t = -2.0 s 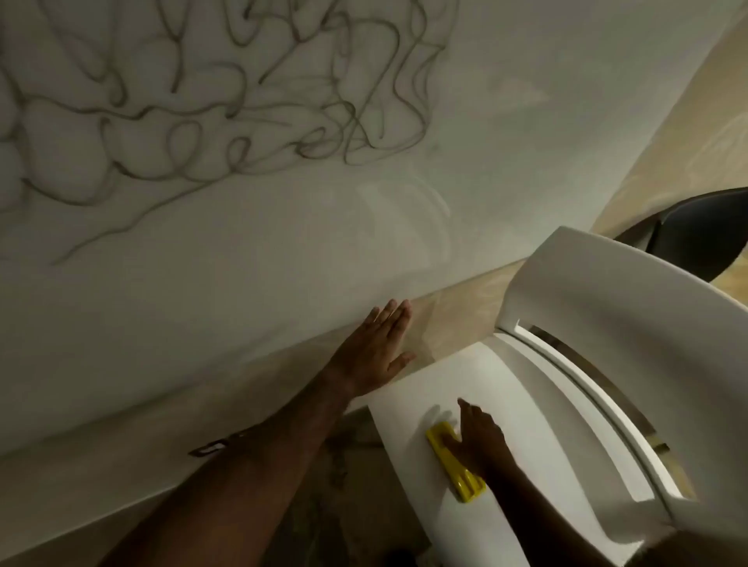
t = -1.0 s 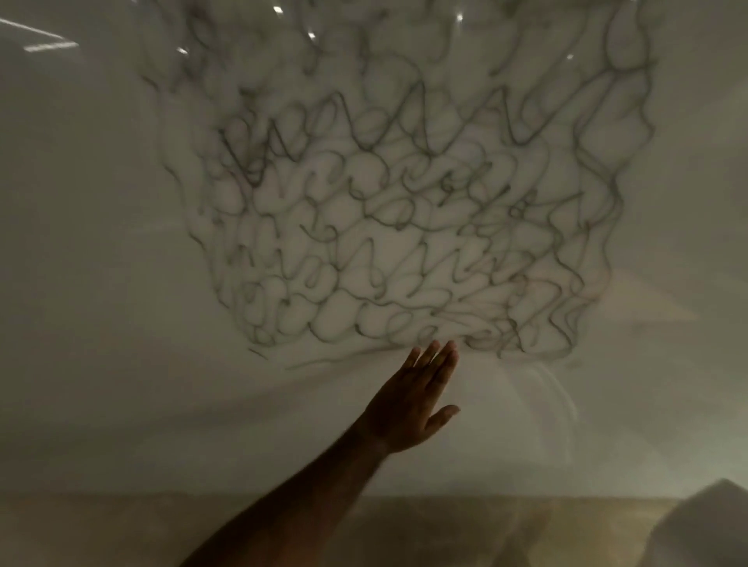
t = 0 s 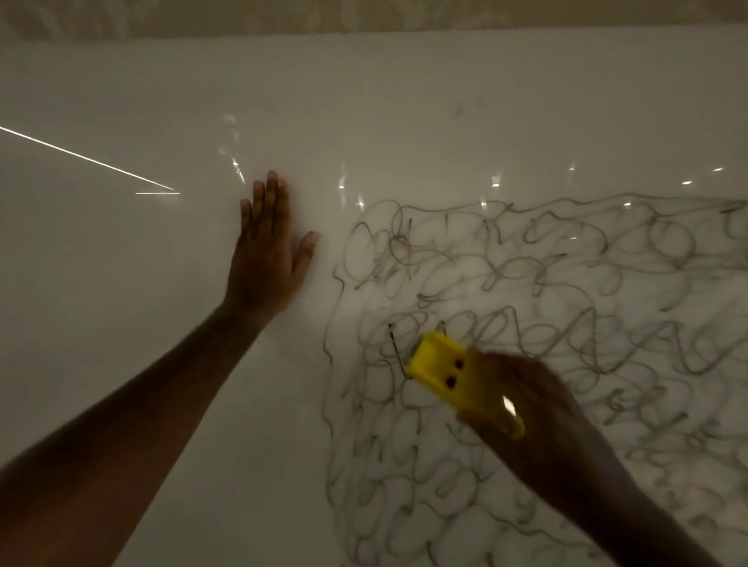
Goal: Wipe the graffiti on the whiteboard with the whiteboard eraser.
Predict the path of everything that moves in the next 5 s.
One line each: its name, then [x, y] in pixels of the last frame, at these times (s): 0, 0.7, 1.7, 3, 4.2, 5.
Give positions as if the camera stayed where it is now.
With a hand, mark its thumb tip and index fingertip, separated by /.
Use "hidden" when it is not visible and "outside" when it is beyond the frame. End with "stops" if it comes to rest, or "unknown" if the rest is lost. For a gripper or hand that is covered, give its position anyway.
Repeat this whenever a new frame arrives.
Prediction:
yellow whiteboard eraser: [465, 381] [375, 214] [386, 233] [421, 223] [481, 196] [505, 196]
left hand: [310, 231]/[274, 183] [301, 217]/[269, 170] [299, 221]/[269, 174] [340, 230]/[311, 176] [386, 232]/[355, 176] [406, 237]/[376, 179]
right hand: [465, 417]/[472, 348] [382, 241]/[389, 191] [391, 256]/[394, 206] [425, 246]/[433, 197] [486, 218]/[501, 169] [510, 217]/[521, 169]

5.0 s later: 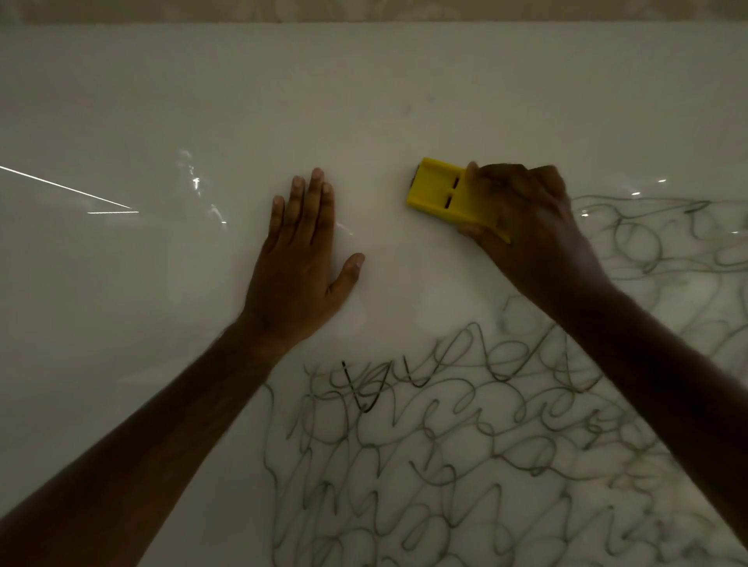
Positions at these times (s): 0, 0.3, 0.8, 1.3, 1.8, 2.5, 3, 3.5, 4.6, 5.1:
yellow whiteboard eraser: [462, 199] [480, 281] [496, 279] [510, 234] [560, 225] [581, 195] [624, 202] [653, 290] [712, 281] [727, 220]
left hand: [355, 248]/[318, 183] [367, 251]/[331, 186] [387, 246]/[351, 182] [415, 236]/[382, 173] [434, 233]/[402, 170] [492, 243]/[459, 178] [496, 243]/[463, 178] [503, 242]/[468, 177] [519, 232]/[487, 165] [557, 228]/[540, 158]
right hand: [467, 221]/[477, 169] [497, 298]/[497, 251] [510, 302]/[508, 255] [519, 266]/[527, 218] [568, 249]/[581, 200] [586, 230]/[595, 176] [634, 227]/[646, 174] [677, 305]/[677, 260] [721, 306]/[740, 256] [732, 256]/outside

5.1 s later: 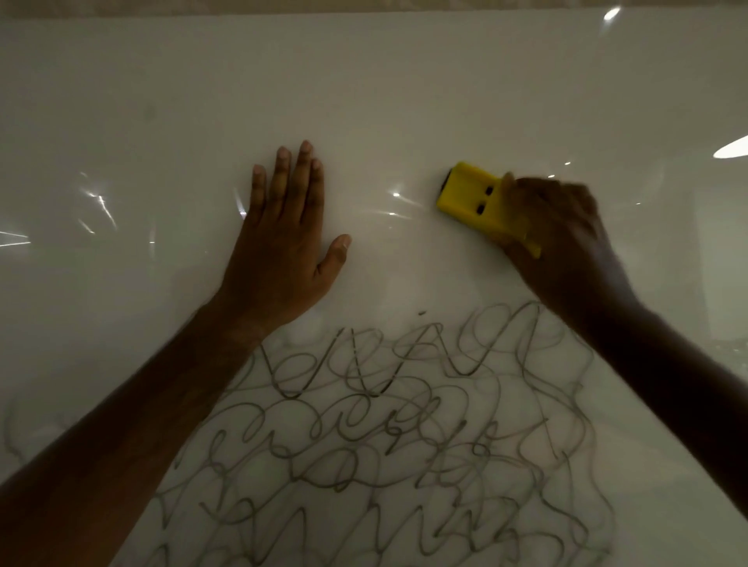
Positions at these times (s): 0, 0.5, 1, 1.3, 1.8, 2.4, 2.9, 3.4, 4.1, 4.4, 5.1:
yellow whiteboard eraser: [492, 206] [536, 169] [561, 278] [523, 294] [560, 266] [519, 287] [495, 299] [477, 347] [409, 310] [371, 373] [371, 379]
left hand: [340, 229]/[307, 158] [345, 227]/[313, 158] [345, 227]/[315, 157] [345, 229]/[316, 159] [351, 231]/[320, 159] [353, 233]/[321, 162] [350, 240]/[322, 166] [325, 245]/[292, 172] [283, 259]/[248, 189] [265, 265]/[233, 198] [218, 275]/[193, 209]
right hand: [499, 241]/[512, 191] [541, 195]/[562, 146] [566, 300]/[581, 250] [535, 318]/[549, 272] [563, 302]/[581, 252] [521, 317]/[531, 272] [505, 323]/[515, 274] [488, 361]/[485, 310] [419, 338]/[424, 284] [394, 395]/[386, 342] [391, 399]/[378, 348]

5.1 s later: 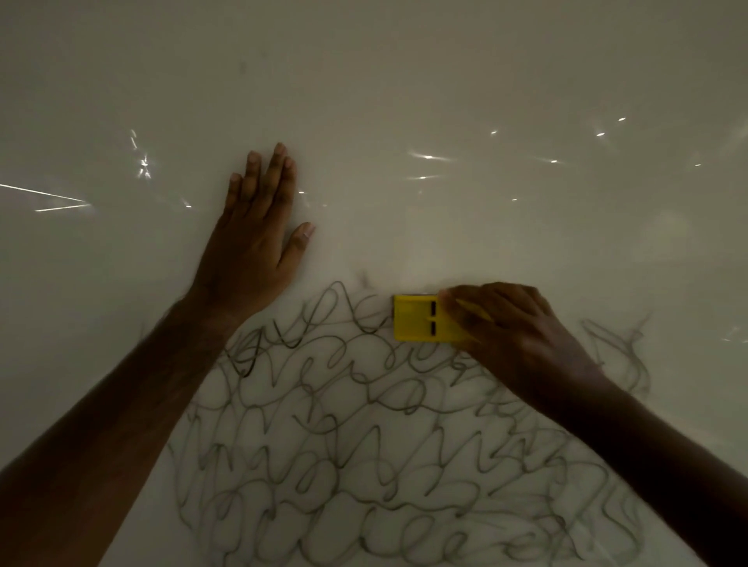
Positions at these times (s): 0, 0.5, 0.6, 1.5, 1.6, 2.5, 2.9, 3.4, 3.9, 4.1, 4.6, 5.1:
yellow whiteboard eraser: [442, 319] [381, 311] [400, 304] [337, 272] [322, 313] [306, 311] [260, 362] [231, 374] [184, 335] [200, 375] [170, 396] [165, 425]
left hand: [304, 222]/[281, 161] [289, 228]/[259, 163] [289, 228]/[259, 163] [256, 235]/[225, 170] [249, 235]/[219, 170] [195, 245]/[165, 184] [159, 252]/[127, 193] [143, 263]/[111, 203] [133, 270]/[99, 210] [117, 275]/[78, 217] [109, 276]/[77, 221] [107, 280]/[74, 227]
right hand: [459, 337]/[449, 292] [403, 326]/[395, 283] [418, 321]/[409, 277] [352, 305]/[348, 253] [341, 332]/[332, 288] [313, 329]/[308, 283] [285, 369]/[264, 332] [250, 387]/[236, 350] [205, 359]/[196, 317] [217, 379]/[208, 341] [191, 402]/[174, 369] [195, 431]/[173, 403]

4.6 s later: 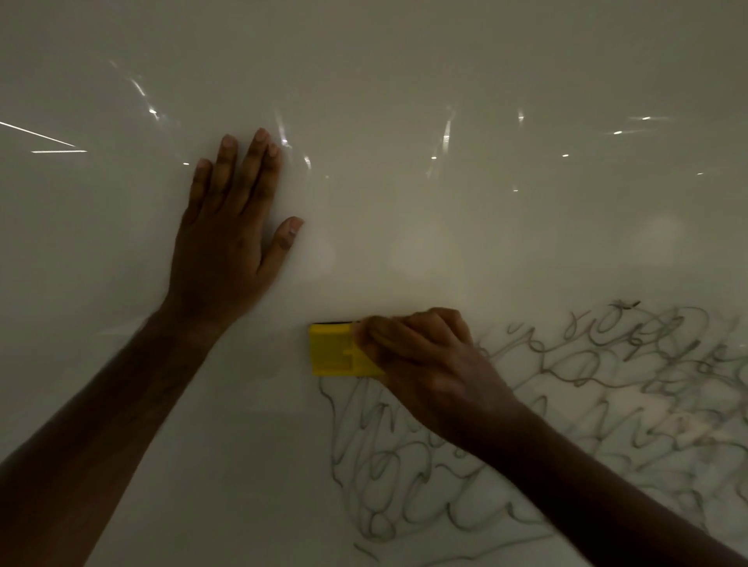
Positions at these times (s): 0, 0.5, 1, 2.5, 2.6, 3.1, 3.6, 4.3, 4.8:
yellow whiteboard eraser: [359, 350] [348, 379] [353, 347] [421, 357] [422, 329] [493, 335] [534, 338] [577, 306] [631, 293]
left hand: [288, 214]/[260, 147] [285, 219]/[258, 153] [289, 229]/[255, 167] [299, 259]/[261, 203] [301, 264]/[263, 209] [376, 297]/[355, 238] [387, 289]/[365, 229] [437, 278]/[421, 215] [489, 270]/[476, 207]
right hand: [379, 358]/[364, 321] [377, 388]/[357, 357] [371, 362]/[361, 326] [437, 367]/[427, 329] [437, 344]/[434, 303] [506, 347]/[501, 308] [550, 356]/[547, 320] [581, 329]/[590, 286] [638, 317]/[654, 273]

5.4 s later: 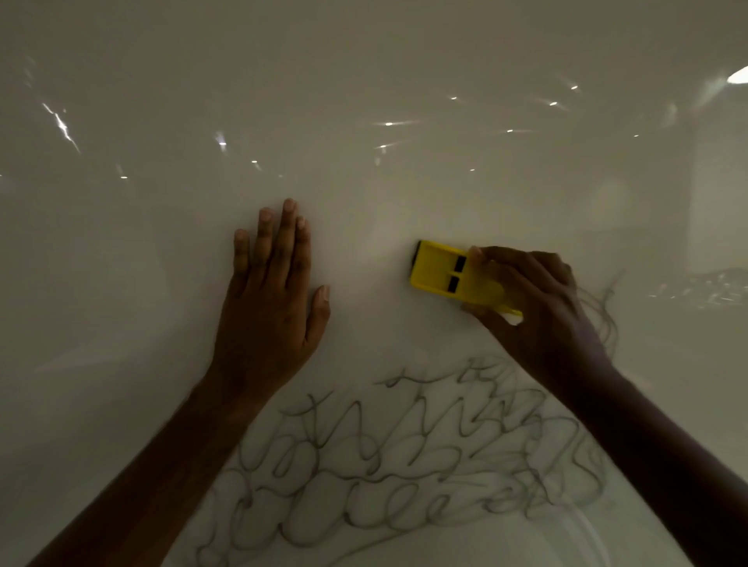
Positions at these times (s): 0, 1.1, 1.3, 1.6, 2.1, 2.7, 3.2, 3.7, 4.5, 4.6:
yellow whiteboard eraser: [466, 277] [562, 289] [528, 305] [585, 301] [609, 321] [625, 336] [600, 389] [590, 402] [571, 369] [538, 337]
left hand: [320, 279]/[293, 216] [383, 271]/[366, 208] [406, 274]/[390, 211] [414, 275]/[397, 212] [433, 273]/[417, 208] [446, 272]/[428, 208] [449, 277]/[433, 212] [450, 279]/[435, 214] [417, 285]/[405, 219] [403, 286]/[385, 220]
right hand: [475, 298]/[483, 255] [561, 311]/[574, 265] [538, 333]/[545, 289] [588, 325]/[603, 278] [613, 335]/[629, 291] [627, 351]/[643, 309] [600, 409]/[607, 369] [597, 419]/[607, 377] [569, 383]/[572, 341] [543, 354]/[550, 312]

